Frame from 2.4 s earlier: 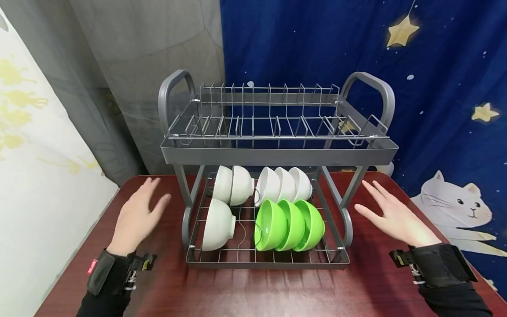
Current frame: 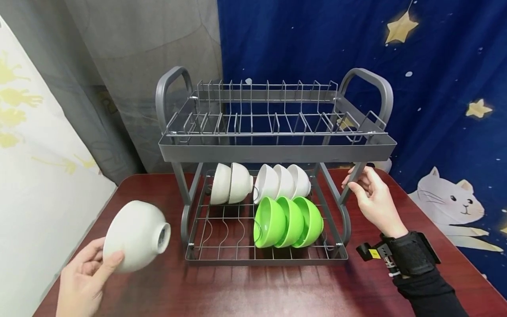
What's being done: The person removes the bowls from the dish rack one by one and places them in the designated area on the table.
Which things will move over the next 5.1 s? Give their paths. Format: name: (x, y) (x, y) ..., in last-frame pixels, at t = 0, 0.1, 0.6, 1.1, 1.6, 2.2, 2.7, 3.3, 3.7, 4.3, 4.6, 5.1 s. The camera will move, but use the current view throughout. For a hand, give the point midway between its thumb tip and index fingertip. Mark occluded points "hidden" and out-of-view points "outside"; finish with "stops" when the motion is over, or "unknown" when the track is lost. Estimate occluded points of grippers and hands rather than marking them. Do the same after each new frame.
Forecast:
cream ceramic bowl: (137, 235) (138, 227) (150, 203) (156, 207) (157, 210) (160, 213) stops
left hand: (130, 244) (137, 238) (165, 215) (171, 220) (171, 224) (171, 218) (197, 199) (222, 172) (225, 181) (222, 180) (217, 179) (214, 176)

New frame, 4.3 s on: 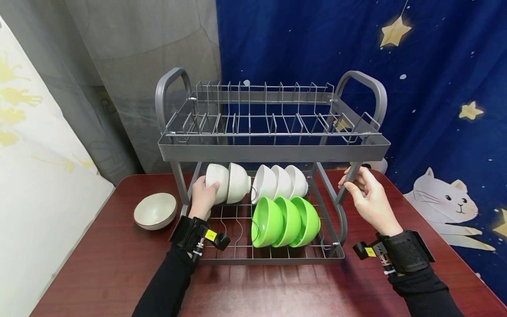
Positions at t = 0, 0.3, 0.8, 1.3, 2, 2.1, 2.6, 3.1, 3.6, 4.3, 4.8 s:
cream ceramic bowl: (218, 183) (215, 184) (213, 180) (220, 183) (177, 239) (163, 239) (143, 206) (150, 202) (153, 204) stops
left hand: (220, 180) (216, 179) (213, 176) (222, 189) (176, 278) (162, 278) (149, 226) (157, 219) (161, 220) (167, 212) (240, 189)

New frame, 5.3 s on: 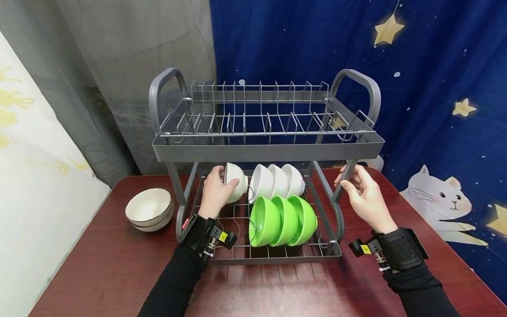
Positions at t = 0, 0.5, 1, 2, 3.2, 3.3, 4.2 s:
cream ceramic bowl: (235, 182) (236, 182) (235, 183) (230, 188) (147, 220) (140, 215) (147, 196)
left hand: (233, 172) (237, 178) (236, 178) (224, 187) (146, 242) (143, 234) (155, 207)

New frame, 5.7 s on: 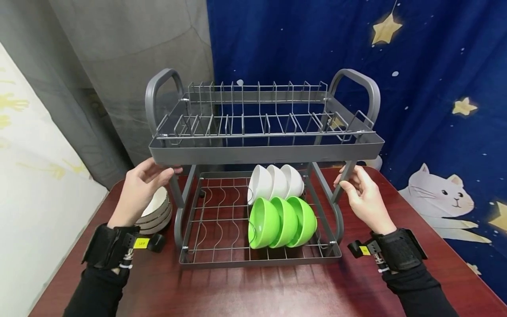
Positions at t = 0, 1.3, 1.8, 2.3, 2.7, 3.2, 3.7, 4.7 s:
green plastic bowl: (303, 222) (300, 220) (299, 219) (303, 217) (329, 218) (394, 208) (366, 204) (361, 211)
right hand: (344, 176) (302, 202) (302, 203) (307, 205) (343, 206) (425, 200) (386, 203) (376, 210)

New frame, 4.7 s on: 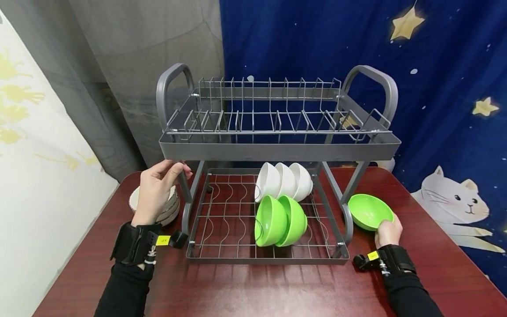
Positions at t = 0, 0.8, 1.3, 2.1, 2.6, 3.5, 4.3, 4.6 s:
green plastic bowl: (293, 221) (293, 221) (293, 221) (293, 221) (289, 222) (292, 220) (379, 230) (405, 208)
right hand: (387, 213) (386, 215) (425, 195) (298, 196) (292, 198) (296, 205) (406, 216) (433, 204)

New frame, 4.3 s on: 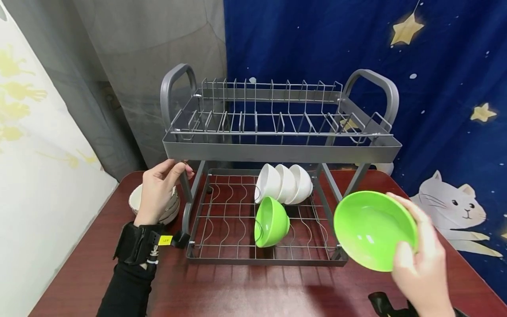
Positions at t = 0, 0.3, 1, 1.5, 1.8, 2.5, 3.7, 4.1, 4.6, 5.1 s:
green plastic bowl: (375, 231) (403, 210) (374, 207) (372, 211) stops
green plastic bowl: (272, 222) (272, 222) (272, 222) (272, 222) (272, 222) (272, 222) (272, 222) (268, 222) (268, 222) (288, 215)
right hand: (405, 218) (432, 207) (399, 209) (398, 213) (396, 216) (400, 215) (274, 203) (271, 208) (274, 208) (294, 205)

